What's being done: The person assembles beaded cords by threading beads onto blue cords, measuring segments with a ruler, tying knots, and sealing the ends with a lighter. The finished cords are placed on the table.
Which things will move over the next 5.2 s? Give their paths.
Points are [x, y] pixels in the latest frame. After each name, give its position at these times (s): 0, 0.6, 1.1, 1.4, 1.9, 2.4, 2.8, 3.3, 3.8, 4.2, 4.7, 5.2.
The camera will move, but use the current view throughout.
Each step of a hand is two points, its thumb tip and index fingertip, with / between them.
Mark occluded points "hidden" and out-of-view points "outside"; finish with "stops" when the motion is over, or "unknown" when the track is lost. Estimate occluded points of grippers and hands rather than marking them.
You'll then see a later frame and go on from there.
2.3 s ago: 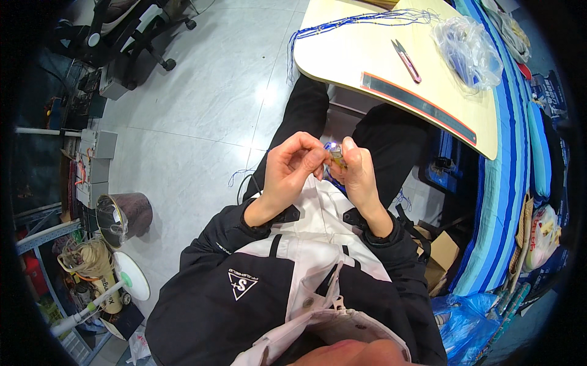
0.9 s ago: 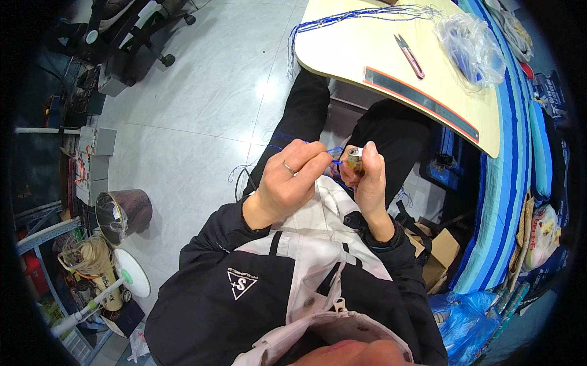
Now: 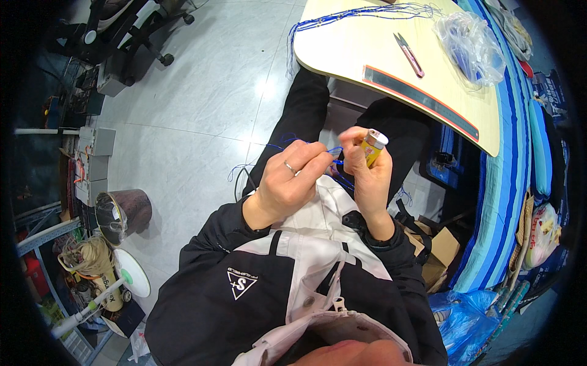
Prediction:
yellow lighter: [371, 147] [451, 81] stops
blue beaded cord: [335, 159] [341, 164] [332, 134] [338, 136] [342, 137] [340, 137] [332, 142] [339, 141] [379, 61] [374, 4] [374, 9] hidden
left hand: [315, 165]/[326, 154] [317, 166]/[332, 162] [321, 141]/[326, 143] [321, 135]/[325, 134] [327, 145]/[328, 144] [318, 140]/[317, 143] [318, 145]/[317, 147] [317, 149]/[317, 149] [278, 85]/[280, 94] [294, 19]/[291, 24] [307, 25]/[301, 25] [412, 63]/[413, 43]
right hand: [358, 147]/[344, 146] [449, 88]/[448, 89] [339, 155]/[336, 162] [402, 119]/[406, 113] [362, 125]/[360, 127] [367, 125]/[350, 116] [356, 128]/[356, 121] [352, 131]/[349, 132] [497, 56]/[493, 56] [465, 0]/[462, 0] outside [450, 3]/[424, 26]

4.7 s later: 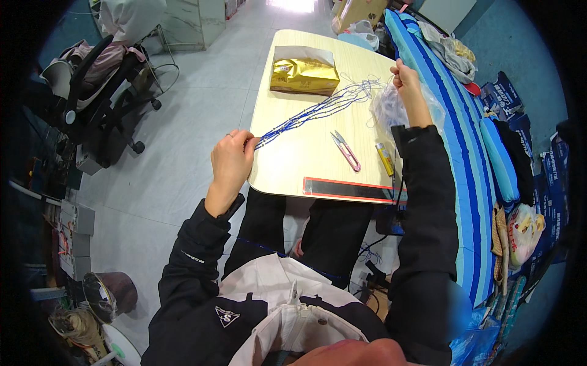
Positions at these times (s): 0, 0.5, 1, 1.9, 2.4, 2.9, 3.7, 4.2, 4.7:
blue beaded cord: hidden [356, 188] [323, 223] [304, 245] [309, 248] [314, 249] [314, 243] [309, 261] [313, 245]
left hand: [254, 140]/[250, 140] [336, 185]/[337, 163] [221, 190]/[230, 191] [154, 196]/[160, 197] [150, 197]/[156, 197] [146, 198]/[152, 197] [144, 200]/[150, 199] [226, 218]/[223, 207] [293, 243]/[294, 244]
right hand: [396, 58]/[392, 65] [370, 112]/[345, 147] [367, 206]/[350, 238] [394, 240]/[371, 259] [400, 240]/[378, 257] [388, 251]/[380, 258] [384, 254]/[383, 251] [356, 260]/[357, 258] [369, 248]/[369, 248]

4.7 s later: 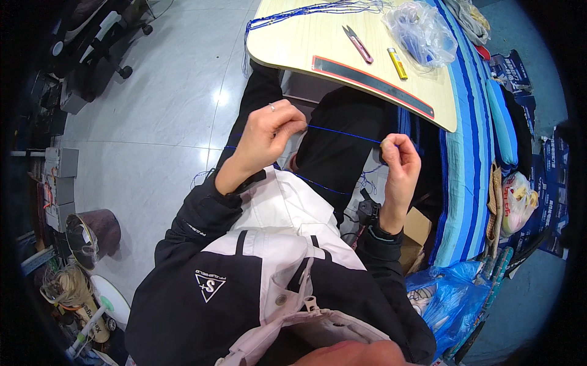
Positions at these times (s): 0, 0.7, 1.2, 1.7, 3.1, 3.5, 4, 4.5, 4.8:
blue beaded cord: [321, 129] [314, 82] [265, 62] [262, 74] [329, 50] [265, 52] [281, 60] [347, 142] [276, 127]
left hand: [297, 123]/[299, 124] [89, 72]/[93, 59] unknown
right hand: [385, 142]/[384, 142] [467, 164]/[461, 168] [491, 176]/[486, 180] [473, 177]/[470, 178] [522, 175]/[518, 169] [533, 176]/[531, 167] [560, 163]/[556, 163] [513, 153]/[504, 152] [403, 132]/[392, 149]

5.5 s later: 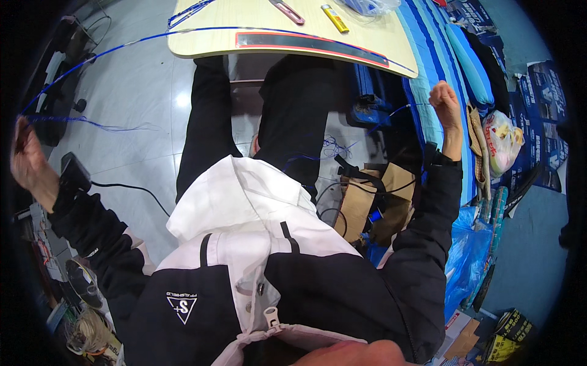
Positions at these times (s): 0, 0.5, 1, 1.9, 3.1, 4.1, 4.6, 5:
blue beaded cord: [183, 32] [165, 112] [152, 130] [162, 154] [217, 49] [100, 153] [192, 69] [222, 3]
right hand: [443, 87]/[440, 96] [362, 132]/[361, 125] [170, 107]/[166, 101] [216, 53]/[225, 79] [488, 95]/[480, 91] [95, 117]/[89, 109] [246, 68]/[256, 88] [467, 77]/[458, 82]

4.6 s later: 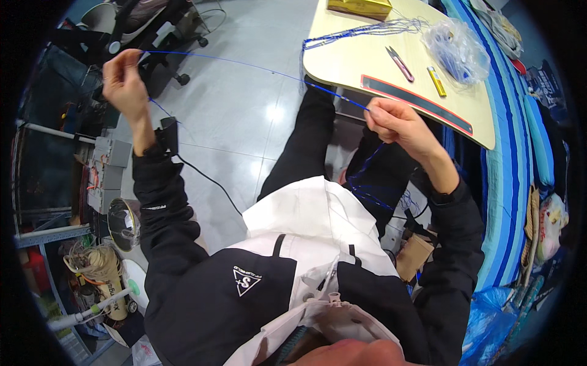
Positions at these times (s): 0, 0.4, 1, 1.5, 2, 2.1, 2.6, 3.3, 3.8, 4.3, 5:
blue beaded cord: [335, 94] [374, 55] [359, 92] [395, 110] [391, 154] [414, 152] [403, 159] [250, 151] [356, 97] [399, 57] [297, 195]
left hand: [129, 53]/[131, 51] [88, 89]/[88, 88] [74, 122]/[74, 120] [86, 141]/[86, 137] [96, 151]/[95, 149] [96, 152]/[96, 151] [96, 110]/[94, 104] [168, 60]/[170, 53] [103, 66]/[103, 63] [77, 86]/[76, 82] [62, 115]/[61, 114]
right hand: [373, 108]/[376, 127] [529, 153]/[521, 157] [526, 171]/[519, 176] [560, 179]/[556, 174] unknown

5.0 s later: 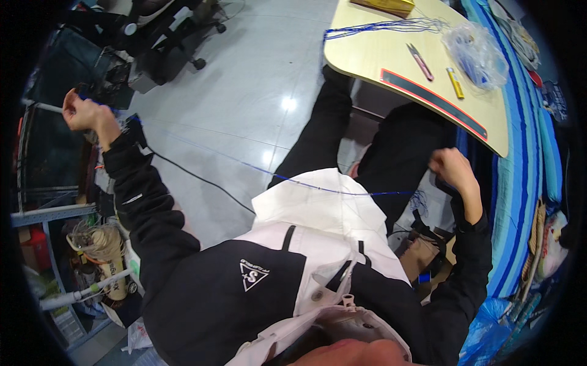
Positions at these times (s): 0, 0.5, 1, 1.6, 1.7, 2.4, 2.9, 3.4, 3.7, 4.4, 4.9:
blue beaded cord: [307, 185] [273, 143] [333, 138] [361, 106] [372, 129] [385, 115] [387, 113] [390, 84] [389, 86] [396, 89] [401, 87]
left hand: [73, 94]/[72, 92] [81, 88]/[82, 87] [124, 69]/[124, 68] [353, 48]/[359, 59] [365, 61]/[369, 71] [373, 97]/[372, 113] [377, 103]/[374, 107] [374, 76]/[375, 75] [372, 75]/[372, 74] stops
right hand: [433, 166]/[435, 166] [258, 116]/[260, 135] [280, 77]/[279, 99] outside outside [446, 129]/[444, 133] [455, 127]/[454, 131] [450, 111]/[453, 113] [457, 112]/[459, 116] [453, 117]/[457, 121] [460, 120]/[463, 121]

